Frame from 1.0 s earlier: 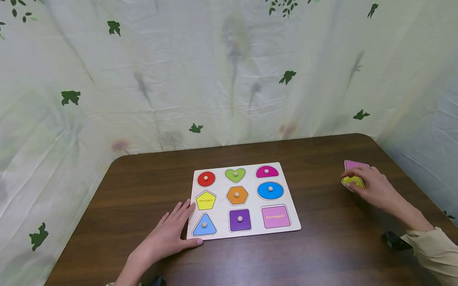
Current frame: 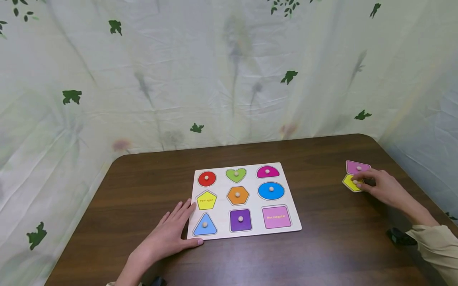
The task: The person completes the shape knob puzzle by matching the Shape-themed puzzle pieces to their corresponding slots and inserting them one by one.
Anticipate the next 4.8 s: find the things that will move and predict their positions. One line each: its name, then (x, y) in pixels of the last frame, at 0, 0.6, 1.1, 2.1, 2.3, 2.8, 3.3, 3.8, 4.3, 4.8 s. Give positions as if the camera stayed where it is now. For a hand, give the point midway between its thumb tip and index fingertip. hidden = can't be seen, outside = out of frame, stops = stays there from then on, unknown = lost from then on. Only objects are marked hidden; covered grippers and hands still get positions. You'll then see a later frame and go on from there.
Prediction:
yellow pentagon puzzle piece: (354, 183) (344, 179) (334, 176) (308, 177) (303, 179) (285, 184) (271, 186) (257, 188) (242, 191) (227, 194)
right hand: (347, 185) (338, 180) (327, 178) (302, 179) (297, 180) (279, 186) (265, 188) (250, 190) (235, 192) (221, 196)

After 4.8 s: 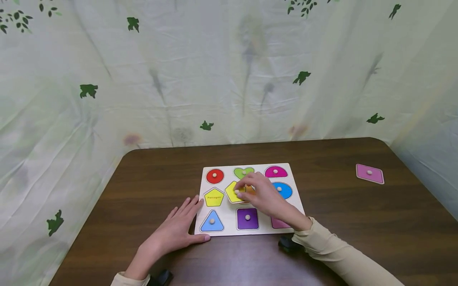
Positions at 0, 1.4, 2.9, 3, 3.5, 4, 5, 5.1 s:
yellow pentagon puzzle piece: (236, 192) (214, 197) stops
right hand: (229, 194) (207, 196) (232, 185) (237, 185) (262, 185) (286, 182) (336, 173) (340, 173)

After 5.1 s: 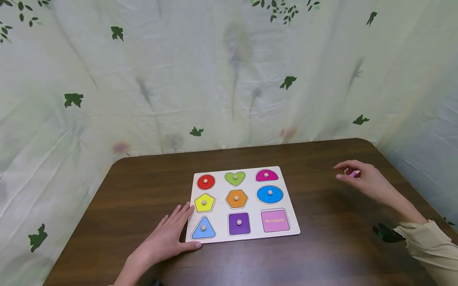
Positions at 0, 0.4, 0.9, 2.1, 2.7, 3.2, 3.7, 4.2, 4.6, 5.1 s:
pink rectangle puzzle piece: (355, 172) (355, 172) (358, 174) (357, 174) (351, 176) (340, 177) (332, 182) (325, 187) (319, 193) (311, 202)
right hand: (329, 173) (343, 172) (349, 171) (349, 173) (343, 175) (334, 176) (326, 181) (319, 187) (313, 194) (304, 203)

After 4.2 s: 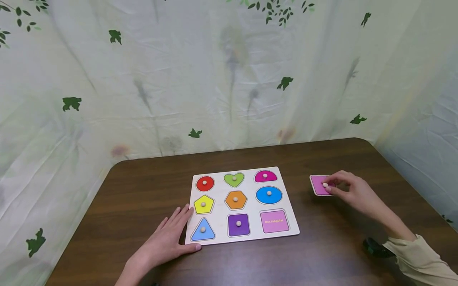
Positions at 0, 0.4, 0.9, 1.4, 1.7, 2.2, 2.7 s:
pink rectangle puzzle piece: (323, 186) (317, 192) (310, 201) (300, 209) (292, 211) (280, 215) (274, 220)
right hand: (317, 186) (311, 193) (303, 203) (292, 210) (285, 212) (273, 216) (266, 221)

